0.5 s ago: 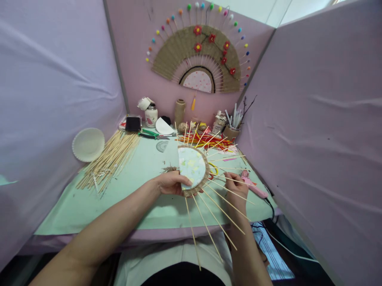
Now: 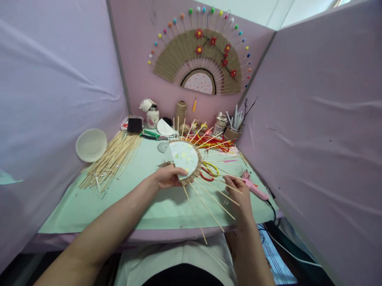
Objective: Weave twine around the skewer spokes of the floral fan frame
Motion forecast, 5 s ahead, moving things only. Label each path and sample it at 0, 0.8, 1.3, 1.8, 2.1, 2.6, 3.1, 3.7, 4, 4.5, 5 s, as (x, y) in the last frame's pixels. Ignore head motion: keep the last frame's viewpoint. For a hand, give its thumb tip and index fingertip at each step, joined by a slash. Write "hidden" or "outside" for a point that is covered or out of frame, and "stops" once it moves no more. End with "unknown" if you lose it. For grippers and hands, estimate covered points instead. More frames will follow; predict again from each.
floral fan frame with skewer spokes: (186, 160) (183, 157) (193, 166) (182, 156) (164, 143) (151, 137) (153, 141) (172, 152) (172, 153) (170, 152) (163, 144)
jute twine strand: (220, 178) (227, 175) (222, 169) (212, 152) (198, 147) (185, 143) (189, 146) (195, 150) (194, 150) (194, 150) (194, 147)
left hand: (188, 175)/(193, 168) (186, 171)/(191, 163) (187, 182)/(201, 175) (175, 172)/(192, 161) (161, 158)/(175, 145) (151, 146)/(158, 137) (153, 150)/(160, 143) (165, 165)/(180, 156) (163, 168)/(178, 158) (163, 169)/(181, 153) (159, 158)/(172, 143)
right hand: (224, 176)/(224, 179) (239, 175)/(239, 178) (229, 164)/(228, 168) (215, 147)/(215, 152) (205, 143)/(207, 148) (196, 139)/(200, 147) (201, 141)/(204, 147) (199, 141)/(202, 146) (197, 142)/(199, 146) (198, 143)/(201, 148) (208, 138)/(208, 148)

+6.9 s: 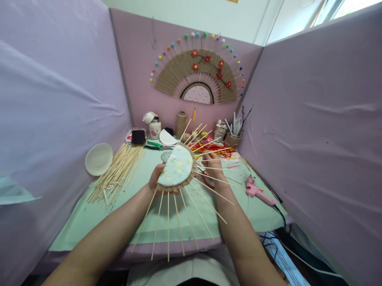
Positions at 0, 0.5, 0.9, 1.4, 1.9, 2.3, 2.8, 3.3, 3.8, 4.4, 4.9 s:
floral fan frame with skewer spokes: (178, 167) (176, 173) (174, 171) (174, 170) (174, 169) (175, 171) (178, 174) (178, 174) (177, 171) (181, 171) (191, 164)
jute twine strand: (201, 159) (198, 161) (198, 161) (197, 160) (205, 157) (209, 157) (202, 155) (195, 159) (193, 158) hidden hidden
left hand: (165, 165)/(188, 164) (164, 169)/(188, 165) (165, 168)/(184, 161) (166, 172)/(184, 161) (166, 172)/(184, 160) (168, 174)/(187, 164) (169, 177)/(191, 167) (169, 176)/(190, 168) (170, 168)/(186, 163) (176, 169)/(188, 166) (183, 167)/(188, 182)
right hand: (202, 152)/(204, 156) (200, 153)/(202, 157) (200, 153)/(202, 156) (198, 154)/(203, 159) (220, 148)/(222, 151) (230, 147)/(227, 149) (207, 151)/(209, 147) (195, 157)/(195, 155) (192, 160)/(189, 157) (188, 162)/(189, 161) (194, 170)/(196, 157)

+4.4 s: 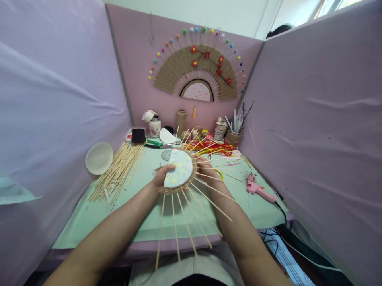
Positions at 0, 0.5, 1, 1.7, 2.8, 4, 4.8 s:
floral fan frame with skewer spokes: (181, 169) (191, 162) (176, 173) (173, 184) (153, 170) (168, 191) (172, 201)
jute twine strand: hidden hidden hidden (187, 163) (187, 161) (200, 158) (195, 161)
left hand: (177, 168)/(188, 164) (183, 165)/(189, 180) (176, 158)/(176, 159) (173, 165)/(177, 167) (155, 152)/(162, 150) (175, 174)/(185, 167) (182, 185)/(195, 179)
right hand: (189, 160)/(189, 159) (195, 168)/(196, 155) unknown

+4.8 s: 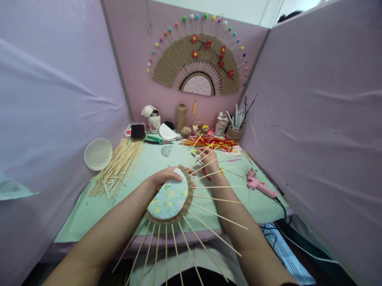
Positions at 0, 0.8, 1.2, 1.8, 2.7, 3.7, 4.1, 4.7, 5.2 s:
jute twine strand: (195, 156) (189, 159) (195, 156) (206, 157) (183, 161) (190, 156) (202, 153) (202, 159) (191, 164)
left hand: (181, 181)/(194, 175) (188, 179)/(196, 177) (187, 179)/(194, 175) (186, 179)/(191, 174) (187, 171)/(194, 174) (185, 165)/(191, 169) (188, 169)/(192, 172) (186, 167)/(190, 170) (186, 164)/(190, 168)
right hand: (196, 150)/(198, 149) (188, 152)/(188, 151) (198, 148)/(199, 147) (220, 142)/(220, 143) (183, 155)/(186, 152) (193, 149)/(196, 147) (211, 143)/(213, 142) (211, 146)/(217, 149) (191, 169)/(194, 171)

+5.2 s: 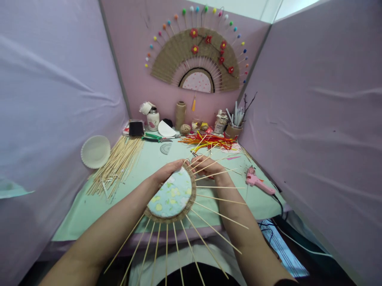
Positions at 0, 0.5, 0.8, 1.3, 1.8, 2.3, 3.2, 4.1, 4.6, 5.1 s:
floral fan frame with skewer spokes: (173, 194) (173, 194) (173, 194) (174, 194) (174, 194) (172, 196) (175, 191) (174, 175) (169, 171) (171, 173)
jute twine strand: (190, 162) (190, 164) (190, 164) (190, 164) (191, 164) (190, 164) (203, 155) (198, 153) (192, 153) (190, 152)
left hand: (186, 162)/(190, 166) (186, 161)/(186, 163) (186, 162)/(185, 163) (187, 166)/(186, 163) (187, 165)/(184, 163) (186, 174)/(191, 165) (186, 168)/(189, 163) (173, 151)/(171, 143) (168, 148)/(166, 141) (170, 149)/(167, 146)
right hand: (190, 167)/(193, 169) (190, 173)/(193, 173) (190, 173)/(195, 173) (192, 176)/(189, 174) (193, 175)/(192, 174) (193, 175)/(194, 171) (216, 139)/(219, 140) (201, 150)/(203, 149) (198, 154)/(198, 153) unknown

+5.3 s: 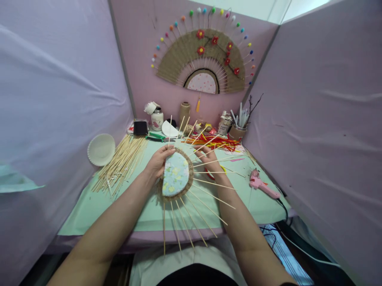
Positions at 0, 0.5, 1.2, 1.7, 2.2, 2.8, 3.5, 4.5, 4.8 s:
floral fan frame with skewer spokes: (177, 175) (181, 181) (182, 181) (183, 183) (182, 188) (182, 189) (184, 191) (179, 186) (178, 186)
jute twine strand: (192, 152) (188, 152) (187, 155) (189, 155) (189, 159) (189, 159) (192, 162) stops
left hand: (177, 150)/(173, 148) (184, 157)/(181, 154) (185, 158)/(182, 155) (186, 159)/(185, 156) (188, 160)/(187, 160) (187, 159)/(185, 159) (187, 163)/(189, 160) (187, 159)/(183, 161) (186, 159)/(181, 161)
right hand: (194, 154)/(194, 150) (188, 157)/(189, 153) (188, 155)/(188, 157) (190, 153)/(191, 156) (188, 158)/(190, 161) (188, 160)/(190, 162) (191, 166)/(191, 168) (192, 163)/(194, 167) (194, 165)/(196, 166)

